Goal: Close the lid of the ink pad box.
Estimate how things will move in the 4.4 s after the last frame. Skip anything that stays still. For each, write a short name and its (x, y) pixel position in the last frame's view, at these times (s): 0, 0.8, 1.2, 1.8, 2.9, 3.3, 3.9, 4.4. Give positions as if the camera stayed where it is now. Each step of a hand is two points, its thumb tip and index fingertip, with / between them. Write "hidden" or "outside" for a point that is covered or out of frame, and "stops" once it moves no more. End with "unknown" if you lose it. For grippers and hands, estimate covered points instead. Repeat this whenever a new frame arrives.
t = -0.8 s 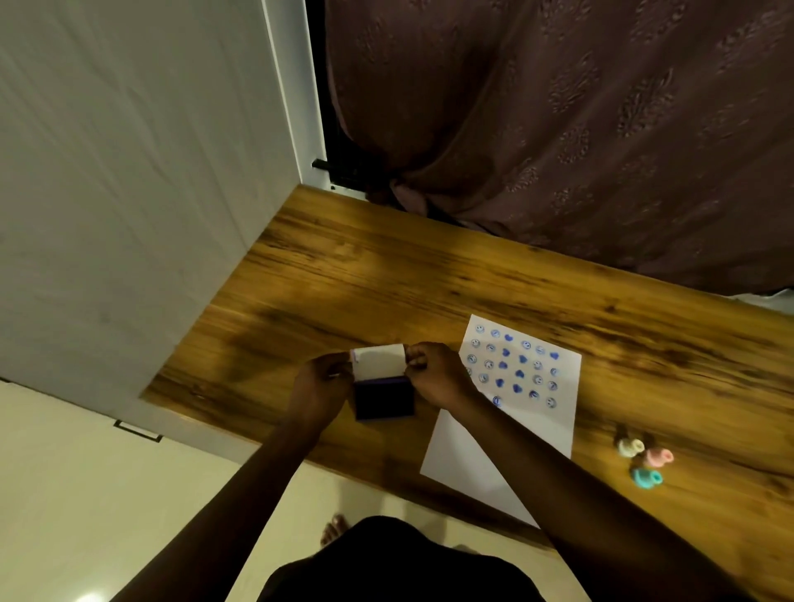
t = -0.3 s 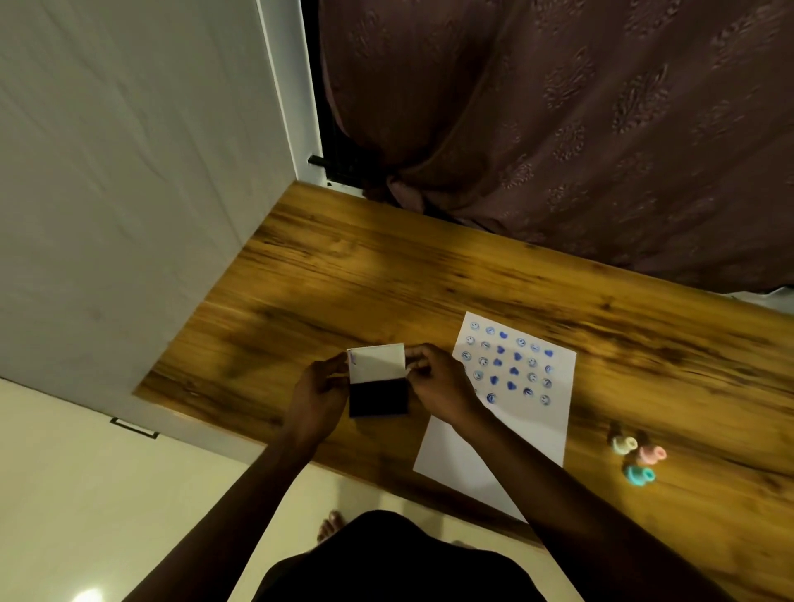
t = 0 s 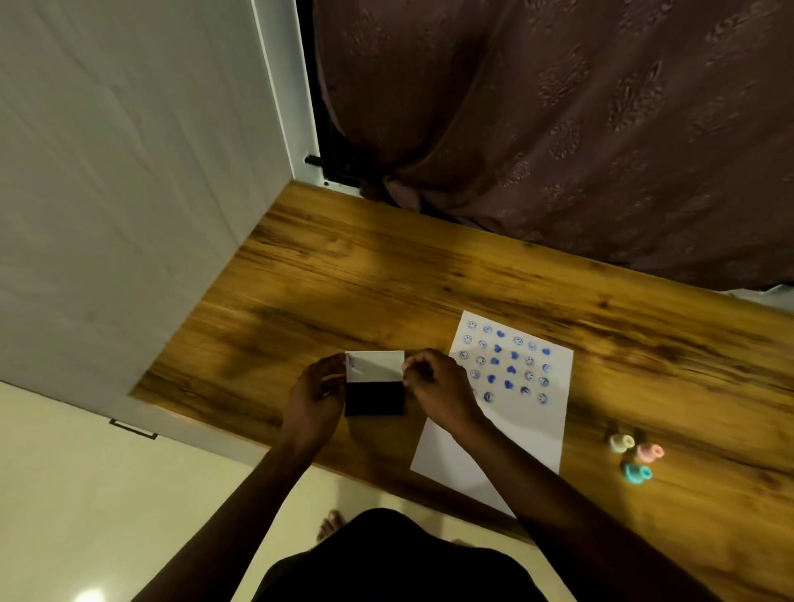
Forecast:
ink pad box with white lid: (375, 384) (373, 394) (374, 397) (374, 397) (411, 383) (519, 378) (639, 390) (637, 398)
left hand: (345, 383)/(352, 357) (339, 393)/(343, 375) (335, 413)/(346, 394) (339, 418)/(357, 396) (383, 399)/(385, 377) (488, 387)/(484, 358) (605, 390)/(603, 369) (610, 394)/(609, 378)
right hand: (404, 365)/(405, 366) (404, 371)/(407, 379) (400, 400)/(409, 396) (403, 403)/(404, 393) (444, 392)/(444, 386) (546, 394)/(556, 388) (670, 412)/(675, 402) (665, 416)/(670, 409)

